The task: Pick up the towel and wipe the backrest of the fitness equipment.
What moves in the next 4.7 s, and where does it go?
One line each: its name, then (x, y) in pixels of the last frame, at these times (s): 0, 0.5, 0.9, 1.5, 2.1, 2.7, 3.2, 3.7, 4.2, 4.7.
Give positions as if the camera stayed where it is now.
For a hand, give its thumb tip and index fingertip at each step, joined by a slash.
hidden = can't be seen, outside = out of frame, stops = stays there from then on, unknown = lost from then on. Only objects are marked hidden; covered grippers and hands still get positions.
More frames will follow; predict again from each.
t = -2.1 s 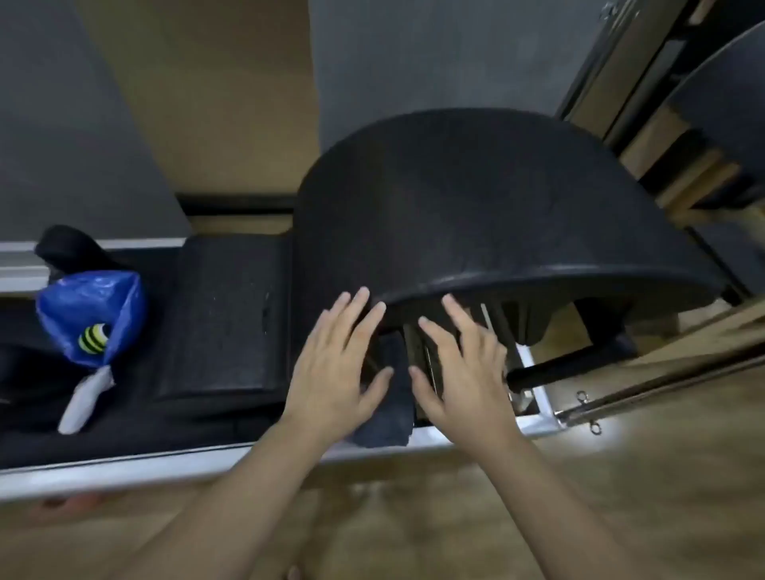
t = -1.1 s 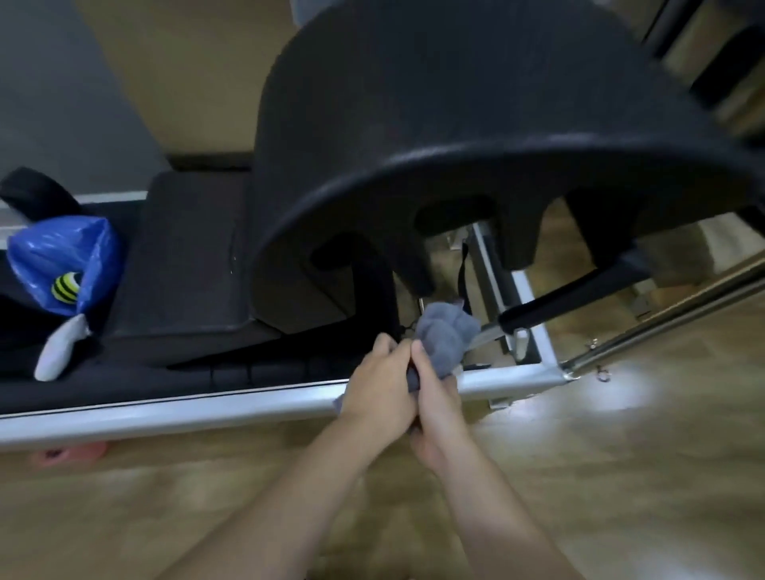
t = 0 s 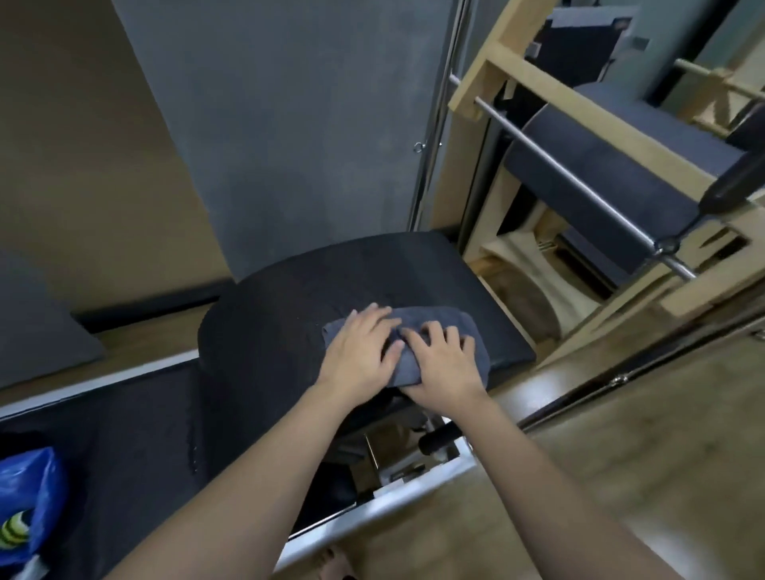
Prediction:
gray towel: (406, 342) (411, 321) (430, 259) (440, 251) (465, 344) (481, 299) (436, 357) (402, 266) (392, 329) (362, 252)
left hand: (398, 343)/(395, 321) (413, 342)/(409, 309) (432, 263)/(429, 244) (442, 254)/(439, 244) (468, 354)/(465, 337) (484, 303)/(482, 291) (435, 378)/(433, 352) (395, 272)/(392, 256) (389, 340)/(385, 321) (359, 259)/(352, 246)
right hand: (399, 380)/(405, 334) (407, 349)/(416, 309) (429, 277)/(436, 248) (441, 263)/(445, 243) (466, 360)/(472, 333) (480, 311)/(488, 291) (436, 388)/(438, 361) (394, 282)/(408, 256) (397, 372)/(405, 335) (363, 268)/(369, 244)

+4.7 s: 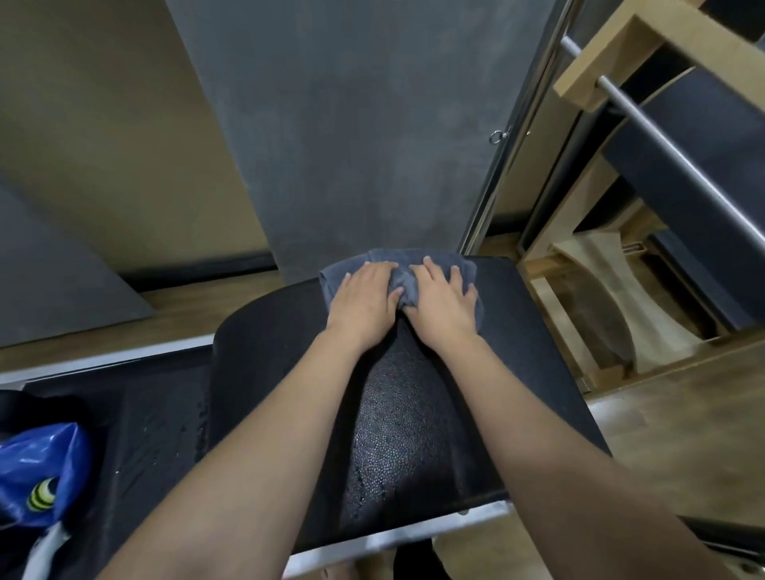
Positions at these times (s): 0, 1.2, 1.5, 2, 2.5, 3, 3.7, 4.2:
gray towel: (403, 282) (398, 376) (398, 448) (387, 322) (377, 463) (355, 307) (346, 411) (330, 349)
left hand: (397, 289)/(391, 268) (388, 391)/(385, 362) (383, 472)/(388, 426) (378, 330)/(376, 318) (357, 495)/(365, 447) (342, 316)/(344, 303) (327, 430)/(333, 393) (315, 368)/(318, 346)
right hand: (401, 300)/(414, 266) (401, 397)/(413, 349) (409, 483)/(420, 426) (393, 339)/(401, 308) (390, 520)/(398, 456) (366, 319)/(368, 290) (361, 423)/(361, 387) (345, 358)/(343, 336)

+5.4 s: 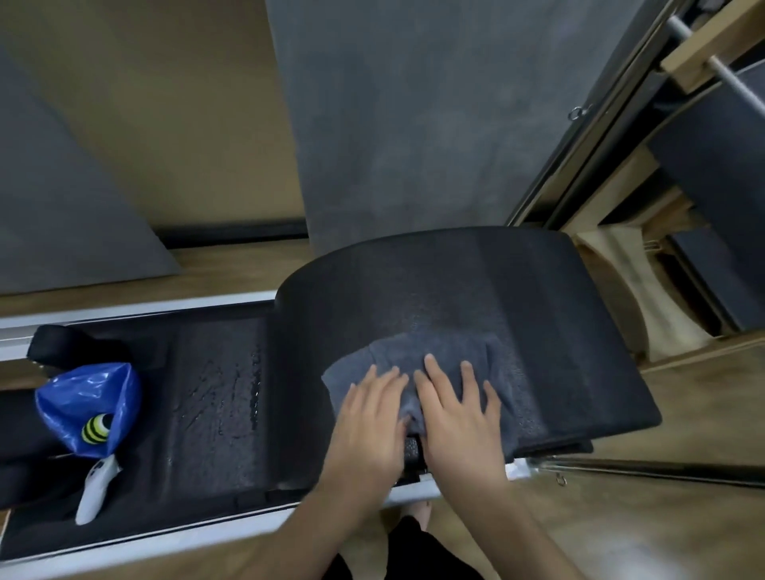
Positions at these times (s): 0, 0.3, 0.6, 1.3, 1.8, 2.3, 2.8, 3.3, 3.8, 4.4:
gray towel: (415, 383) (408, 367) (394, 270) (400, 373) (425, 297) (449, 361) (467, 302) (500, 346) (502, 333) (524, 305)
left hand: (400, 412)/(401, 378) (396, 379)/(399, 347) (382, 280)/(388, 277) (386, 386)/(391, 356) (411, 307)/(415, 290) (438, 372)/(440, 333) (458, 317)/(458, 291) (496, 358)/(488, 328) (494, 350)/(491, 324) (520, 310)/(522, 290)
right hand: (425, 431)/(426, 381) (417, 402)/(420, 358) (406, 287)/(403, 256) (409, 407)/(412, 364) (431, 311)/(430, 283) (455, 392)/(456, 348) (476, 320)/(471, 287) (508, 376)/(506, 331) (510, 362)/(507, 325) (533, 323)/(533, 292)

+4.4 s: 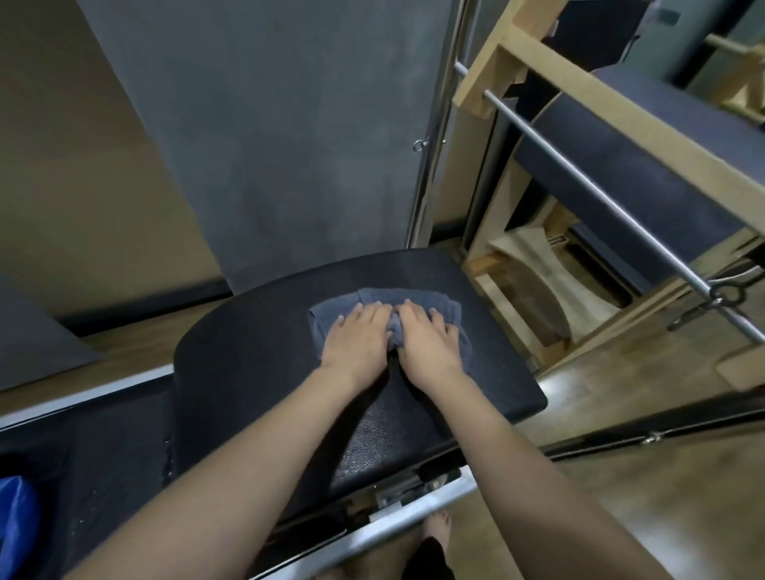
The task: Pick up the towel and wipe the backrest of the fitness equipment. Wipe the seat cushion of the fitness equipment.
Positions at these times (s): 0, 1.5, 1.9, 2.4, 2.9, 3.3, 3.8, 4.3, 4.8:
gray towel: (392, 324) (450, 339) (464, 323) (447, 304) (424, 308) (385, 304) (358, 371) (328, 343) (334, 396)
left hand: (386, 330)/(389, 310) (456, 359)/(452, 340) (464, 328)/(464, 305) (442, 318)/(445, 295) (414, 322)/(418, 300) (372, 326)/(377, 298) (339, 396)/(347, 360) (310, 371)/(314, 335) (188, 438)/(171, 425)
right hand: (403, 339)/(400, 311) (460, 359)/(459, 325) (472, 333)/(469, 309) (458, 323)/(455, 296) (431, 323)/(428, 295) (399, 319)/(390, 293) (372, 406)/(368, 364) (336, 363)/(332, 338) (334, 445)/(318, 384)

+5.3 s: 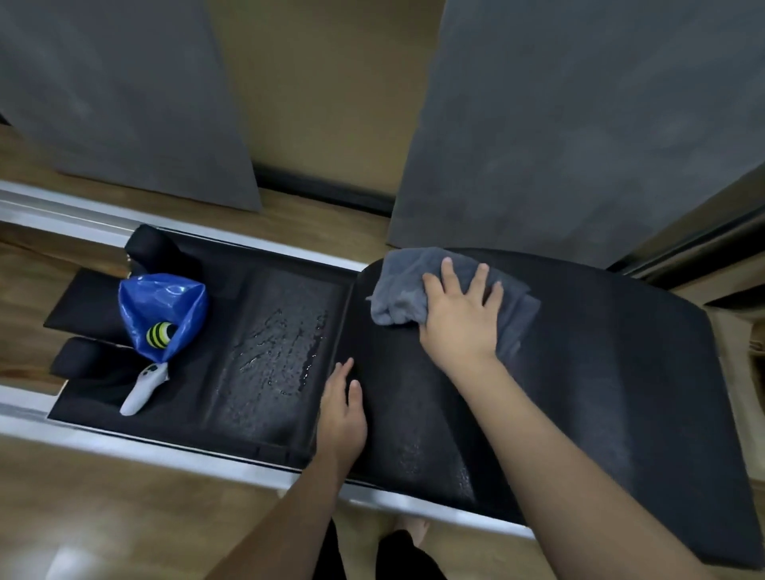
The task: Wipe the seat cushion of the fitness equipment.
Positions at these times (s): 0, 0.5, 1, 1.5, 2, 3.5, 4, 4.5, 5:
gray towel: (448, 299) (489, 329) (429, 364) (488, 284) (460, 366) (377, 314) (370, 352) (352, 365) (347, 352)
left hand: (353, 381)/(352, 360) (353, 382)/(349, 359) (359, 380)/(352, 361) (352, 383)/(348, 359) (354, 382)/(348, 358) (330, 387)/(330, 385) (301, 394)/(303, 395) (290, 392)/(296, 390) (289, 394)/(297, 394)
right hand: (424, 316)/(430, 275) (489, 364)/(499, 318) (416, 400)/(413, 353) (475, 298)/(483, 255) (458, 392)/(450, 347) (368, 331)/(355, 310) (373, 382)/(361, 362) (333, 388)/(325, 361) (327, 368)/(321, 346)

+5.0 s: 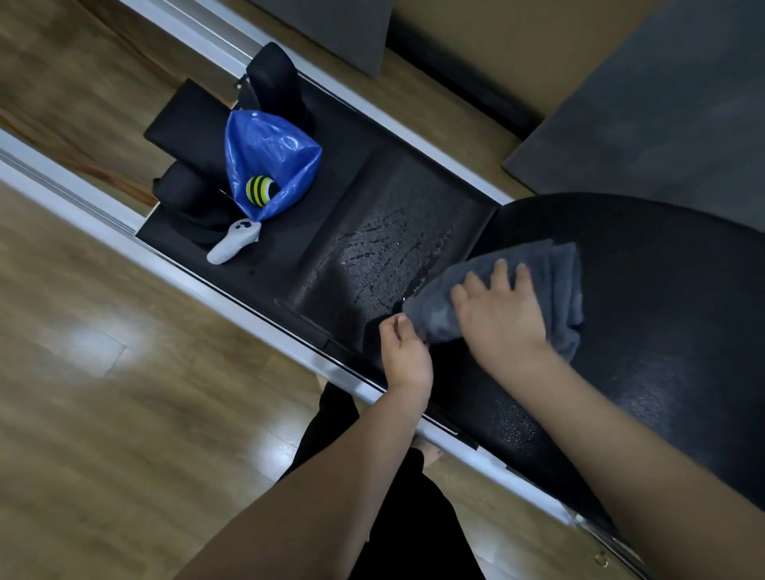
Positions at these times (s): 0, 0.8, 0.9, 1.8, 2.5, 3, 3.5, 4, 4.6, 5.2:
gray towel: (500, 295) (494, 335) (501, 315) (389, 286) (424, 213) (376, 281) (397, 222) (372, 244) (353, 287) (408, 218)
left hand: (405, 313)/(414, 316) (350, 287)/(334, 258) (340, 269)/(322, 240) (323, 240)/(319, 228) (324, 239)/(321, 227) (323, 240)/(320, 225) (322, 240)/(320, 226) (313, 243)/(320, 225) (325, 248)/(320, 229) (311, 245)/(318, 227)
right hand: (471, 306)/(464, 275) (487, 365)/(478, 343) (490, 335)/(483, 317) (368, 313)/(391, 266) (406, 233)/(430, 194) (355, 302)/(379, 262) (379, 247)/(401, 207) (354, 257)/(380, 222) (327, 321)/(353, 270) (389, 234)/(415, 200)

